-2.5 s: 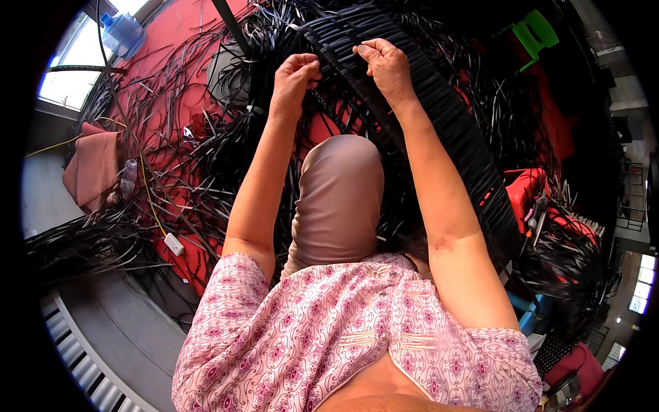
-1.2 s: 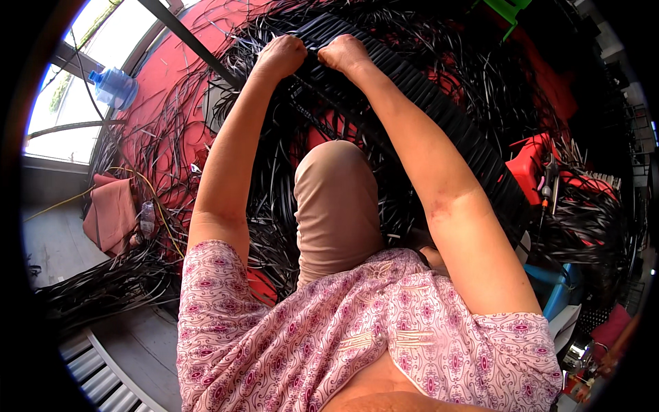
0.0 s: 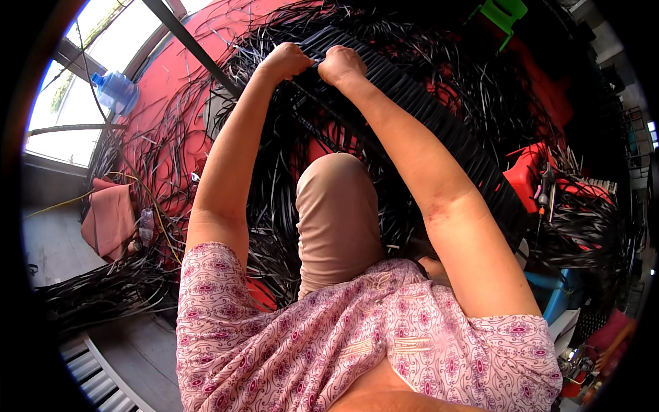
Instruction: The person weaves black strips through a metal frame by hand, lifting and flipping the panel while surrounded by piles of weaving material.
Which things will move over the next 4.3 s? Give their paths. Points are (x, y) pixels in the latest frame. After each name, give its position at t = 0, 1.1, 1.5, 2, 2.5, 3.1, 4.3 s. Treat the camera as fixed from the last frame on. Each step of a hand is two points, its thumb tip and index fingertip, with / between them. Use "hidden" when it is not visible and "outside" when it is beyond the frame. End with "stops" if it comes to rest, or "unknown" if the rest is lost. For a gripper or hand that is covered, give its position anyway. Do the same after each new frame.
black woven panel on metal frame: (438, 126) (438, 126) (438, 126) (438, 126) (438, 126) (438, 126) (406, 111)
black weaving strip: (315, 63) (287, 26) (304, 47) (303, 49) (302, 52) (296, 52) (275, 47)
left hand: (314, 62)/(305, 68) (277, 14)/(275, 20) (296, 61)/(290, 57) (294, 55)/(290, 56) (293, 52)/(288, 54) (296, 54)/(289, 61) (268, 37)/(267, 41)
right hand: (322, 65)/(332, 60) (298, 27)/(293, 32) (312, 44)/(312, 47) (312, 53)/(309, 52) (310, 61)/(316, 60) (308, 60)/(313, 56) (340, 142)/(340, 108)

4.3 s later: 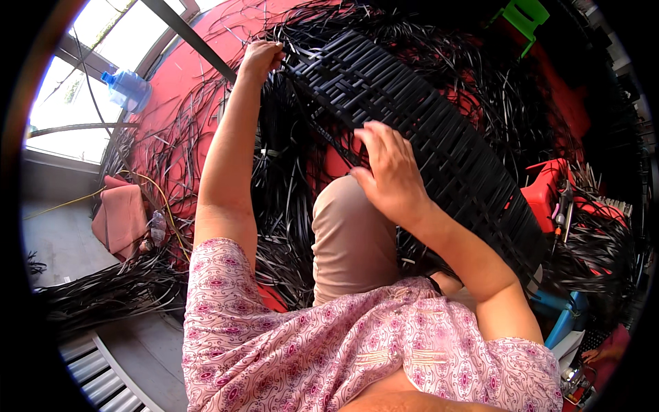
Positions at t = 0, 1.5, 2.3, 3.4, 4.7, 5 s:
black woven panel on metal frame: (432, 134) (469, 189) (487, 210) (486, 213) (443, 177) (436, 176)
left hand: (281, 43)/(281, 47) (381, 133)/(376, 122) (436, 202)/(443, 177) (479, 254)/(490, 229) (449, 241)/(456, 218) (441, 215)/(439, 192)
right hand: (361, 167)/(362, 132) (431, 204)/(442, 190) (462, 242)/(474, 224) (487, 285)/(510, 276) (501, 294)/(504, 288) (501, 292)/(502, 288)

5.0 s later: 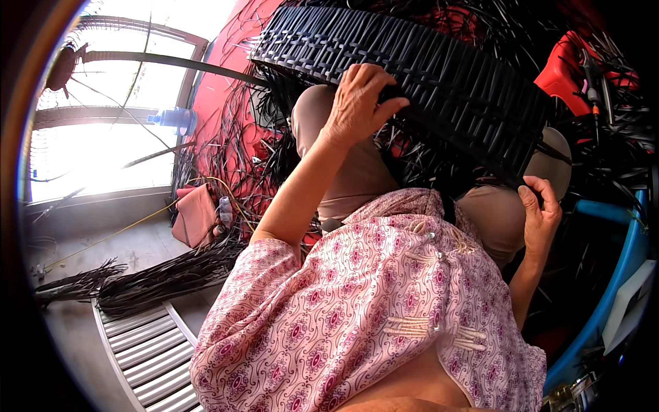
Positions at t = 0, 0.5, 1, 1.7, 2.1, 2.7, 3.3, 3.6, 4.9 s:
black woven panel on metal frame: (417, 80) (413, 79) (408, 68) (414, 82) (415, 80) (413, 66) (406, 62) (401, 58) (402, 57)
long black weaving strip: hidden hidden hidden hidden hidden hidden hidden (536, 212) (568, 245)
left hand: (405, 103)/(392, 84) (349, 79)/(340, 69) (293, 50)/(285, 52) (276, 52)/(264, 51) (341, 69)/(334, 59) (488, 184)/(507, 158) (480, 187)/(496, 167) (475, 209)/(492, 181) (489, 194)/(503, 168)
right hand: (523, 185)/(526, 181) (528, 196)/(529, 188) (526, 195)/(527, 188) (524, 192)/(526, 186) (521, 186)/(523, 180) (537, 219)/(536, 215) (542, 259)/(539, 259) (522, 215)/(520, 211) (583, 243)/(578, 241)

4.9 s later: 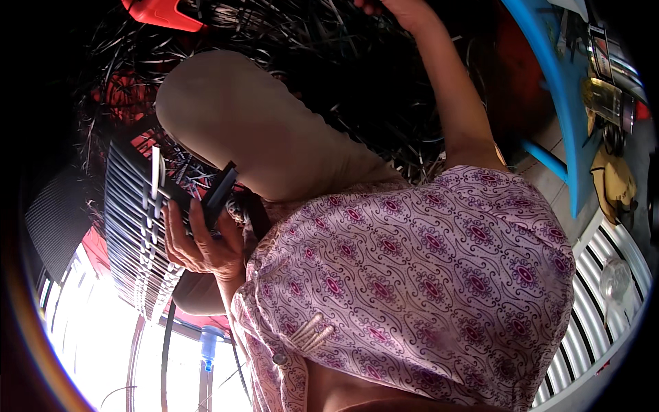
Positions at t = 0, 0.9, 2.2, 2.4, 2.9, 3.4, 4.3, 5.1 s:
black woven panel on metal frame: (139, 227) (124, 195) (124, 195) (124, 195) (124, 195) (124, 195) (124, 195) (120, 175)
long black weaving strip: (352, 8) hidden (237, 46) (210, 125) (115, 150) (224, 269) hidden hidden
right hand: outside outside outside/(410, 1) (399, 13)/(387, 14) outside (123, 281)/(115, 148) (43, 214)/(34, 195) (349, 36)/(348, 35)

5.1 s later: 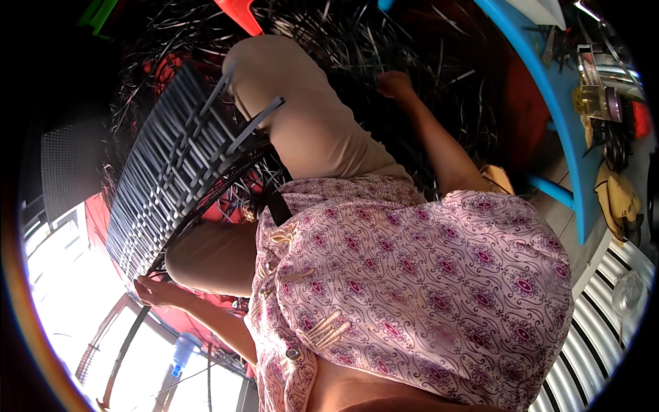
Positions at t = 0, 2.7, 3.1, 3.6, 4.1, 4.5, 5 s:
black woven panel on metal frame: (170, 170) (170, 191) stops
long black weaving strip: hidden (264, 203) (175, 211) (268, 193) (238, 221) (237, 217) (244, 209)
left hand: (139, 278)/(137, 279) (129, 221)/(120, 199) (177, 242)/(181, 234) (178, 259)/(176, 256) (184, 241)/(179, 233) (219, 228)/(217, 223) (213, 231)/(213, 228)

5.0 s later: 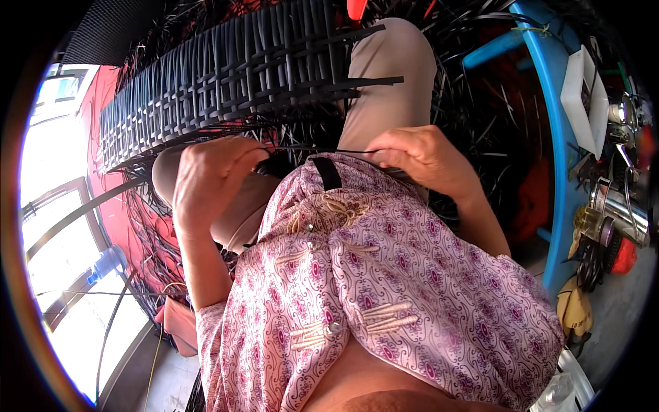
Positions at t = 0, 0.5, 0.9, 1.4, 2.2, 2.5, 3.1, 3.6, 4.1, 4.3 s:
long black weaving strip: (319, 150) (348, 136) (335, 137) (320, 39) (313, 67) (315, 69) (303, 77) (231, 66) (264, 70) (266, 73)
left hand: (260, 153)/(258, 150) (308, 148)/(303, 147) (310, 140)/(307, 135) (274, 96)/(273, 95) (286, 74)/(287, 69) (284, 77)/(287, 69) (282, 79)/(280, 76) (211, 58)/(214, 57) (253, 83)/(243, 81) (263, 84)/(247, 83)
right hand: (377, 155)/(373, 149) (384, 132)/(374, 114) (349, 144)/(352, 133) (361, 44)/(366, 45) (334, 61)/(342, 73) (337, 60)/(347, 73) (321, 72)/(328, 79) (245, 55)/(247, 44) (266, 63)/(276, 68) (267, 66)/(271, 64)

